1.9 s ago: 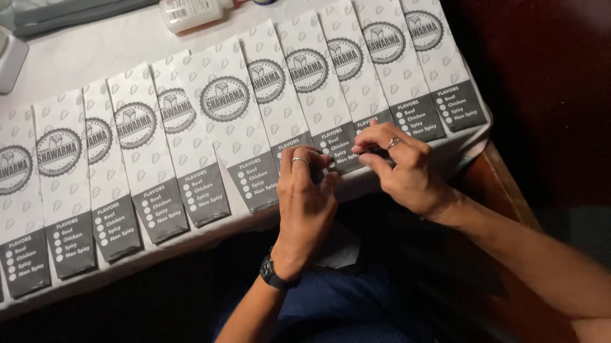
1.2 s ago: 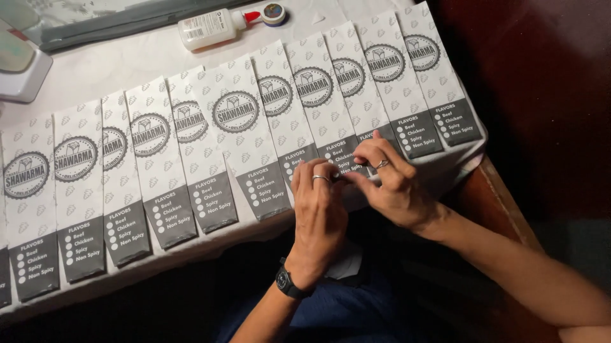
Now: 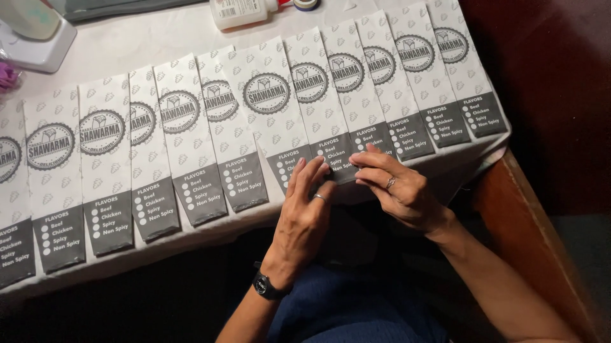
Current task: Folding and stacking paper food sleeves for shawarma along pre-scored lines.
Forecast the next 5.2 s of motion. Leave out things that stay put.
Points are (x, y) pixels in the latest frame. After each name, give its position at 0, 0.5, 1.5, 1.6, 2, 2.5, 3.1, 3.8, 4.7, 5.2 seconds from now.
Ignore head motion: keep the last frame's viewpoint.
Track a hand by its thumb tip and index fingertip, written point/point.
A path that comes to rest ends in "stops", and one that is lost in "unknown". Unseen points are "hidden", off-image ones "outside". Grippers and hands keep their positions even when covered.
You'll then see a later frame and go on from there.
left hand: (328, 188)/(331, 186) (332, 179)/(320, 182) (327, 185)/(332, 175) (321, 201)/(328, 187) (289, 199)/(285, 190) (286, 192)/(281, 197) (280, 191)/(274, 185) (276, 190)/(275, 182) (235, 216)/(229, 204) (236, 217)/(232, 217)
right hand: (353, 178)/(351, 174) (349, 168)/(358, 166) (359, 160)/(346, 152) (358, 162)/(343, 150) (308, 195)/(303, 185) (306, 183)/(311, 187) (306, 175)/(307, 173) (300, 178)/(301, 174) (257, 210)/(251, 199) (256, 209)/(256, 206)

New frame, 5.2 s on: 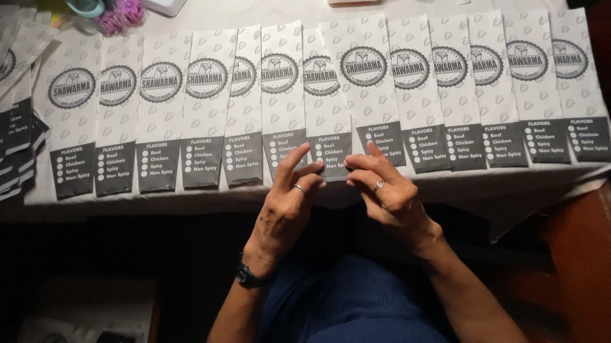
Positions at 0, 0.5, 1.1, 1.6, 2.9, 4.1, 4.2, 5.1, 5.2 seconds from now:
left hand: (325, 181)/(320, 181) (321, 172)/(313, 172) (321, 167)/(309, 160) (314, 169)/(318, 160) (273, 185)/(271, 178) (270, 170)/(264, 164) (294, 173)/(268, 164) (281, 174)/(289, 162) (281, 175)/(290, 162)
right hand: (346, 178)/(346, 175) (344, 167)/(349, 163) (350, 166)/(345, 161) (351, 164)/(346, 158) (299, 185)/(296, 178) (297, 169)/(293, 171) (296, 168)/(292, 170) (363, 206)/(362, 196) (377, 213)/(376, 204)

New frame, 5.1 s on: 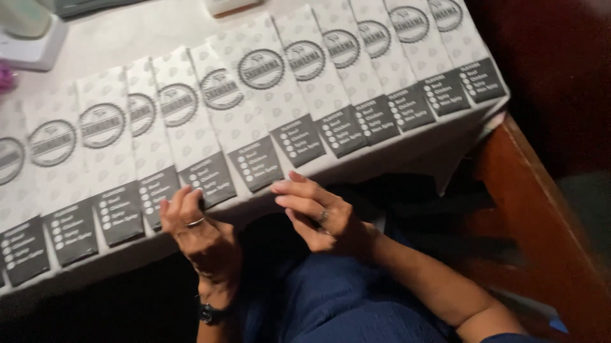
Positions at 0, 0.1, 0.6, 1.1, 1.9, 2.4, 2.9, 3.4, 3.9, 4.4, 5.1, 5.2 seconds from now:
left hand: (196, 203)/(200, 188) (195, 204)/(201, 188) (330, 212)/(328, 206) (351, 220)/(353, 199) (340, 232)/(347, 215) (341, 228)/(347, 217) (340, 235)/(345, 223) (335, 245)/(332, 241) (131, 251)/(107, 250) (132, 237)/(124, 231) (145, 220)/(139, 231) (147, 220)/(136, 232)
right hand: (284, 209)/(275, 202) (304, 210)/(297, 202) (373, 200)/(369, 194) (375, 226)/(376, 219) (384, 224)/(381, 218) (368, 228)/(365, 218) (389, 218)/(391, 208) (413, 218)/(416, 216) (163, 242)/(144, 220) (155, 228)/(147, 225) (149, 216)/(164, 220) (149, 215)/(162, 219)

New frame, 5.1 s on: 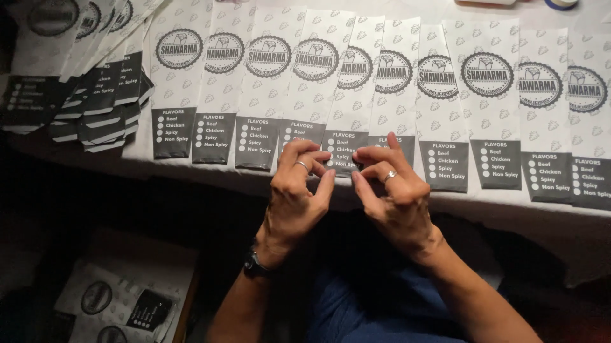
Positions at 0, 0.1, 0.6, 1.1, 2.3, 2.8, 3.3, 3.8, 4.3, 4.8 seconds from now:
left hand: (333, 168)/(324, 175) (332, 168)/(324, 174) (332, 162)/(325, 159) (322, 161)/(328, 157) (286, 176)/(288, 157) (285, 171)/(281, 171) (308, 161)/(283, 152) (293, 156)/(278, 152) (289, 162)/(297, 160) (241, 166)/(237, 154)
right hand: (353, 168)/(362, 178) (354, 167)/(364, 177) (359, 167)/(357, 161) (361, 168)/(356, 154) (307, 179)/(302, 165) (309, 174)/(312, 176) (308, 165)/(319, 162) (299, 163)/(315, 155) (323, 172)/(317, 153) (268, 169)/(261, 162)

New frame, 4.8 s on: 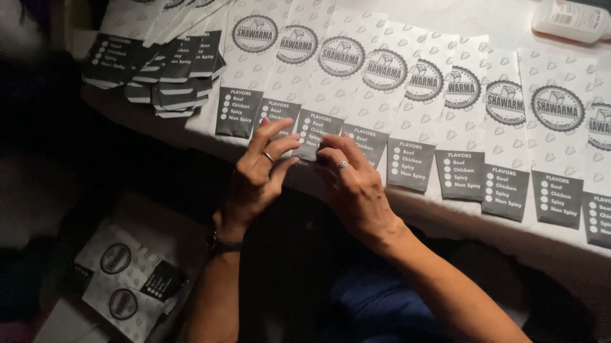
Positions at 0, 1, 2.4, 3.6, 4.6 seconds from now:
left hand: (299, 156)/(300, 144) (317, 153)/(291, 144) (256, 149)/(251, 135) (251, 142)/(235, 143) (242, 137)/(244, 138)
right hand: (322, 164)/(319, 156) (320, 159)/(328, 160) (308, 154)/(301, 136) (278, 149)/(285, 154) (283, 148)/(278, 138)

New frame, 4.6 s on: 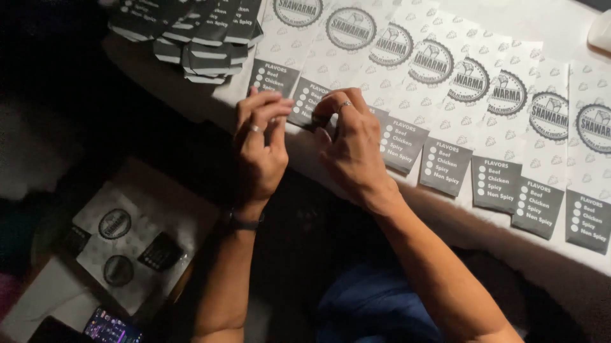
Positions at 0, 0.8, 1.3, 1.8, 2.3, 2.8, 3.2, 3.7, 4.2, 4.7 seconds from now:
printed shawarma paper sleeve: (288, 36) (291, 40) (289, 45) (289, 45) (288, 42) (289, 40) (296, 37) (364, 43) hidden hidden
left hand: (286, 112)/(290, 113) (250, 109)/(249, 105) (249, 99)/(246, 103) (241, 99)/(231, 90) (239, 98)/(236, 93) (245, 93)/(233, 83) (248, 93)/(245, 82) (326, 135)/(308, 129) (498, 285)/(513, 281) (477, 290)/(484, 290)
right hand: (321, 130)/(320, 119) (274, 117)/(269, 120) (279, 107)/(283, 117) (287, 110)/(285, 108) (288, 110)/(281, 104) (282, 94)/(281, 102) (262, 116)/(279, 102) (407, 222)/(382, 202) (543, 304)/(547, 301) (508, 319)/(500, 312)

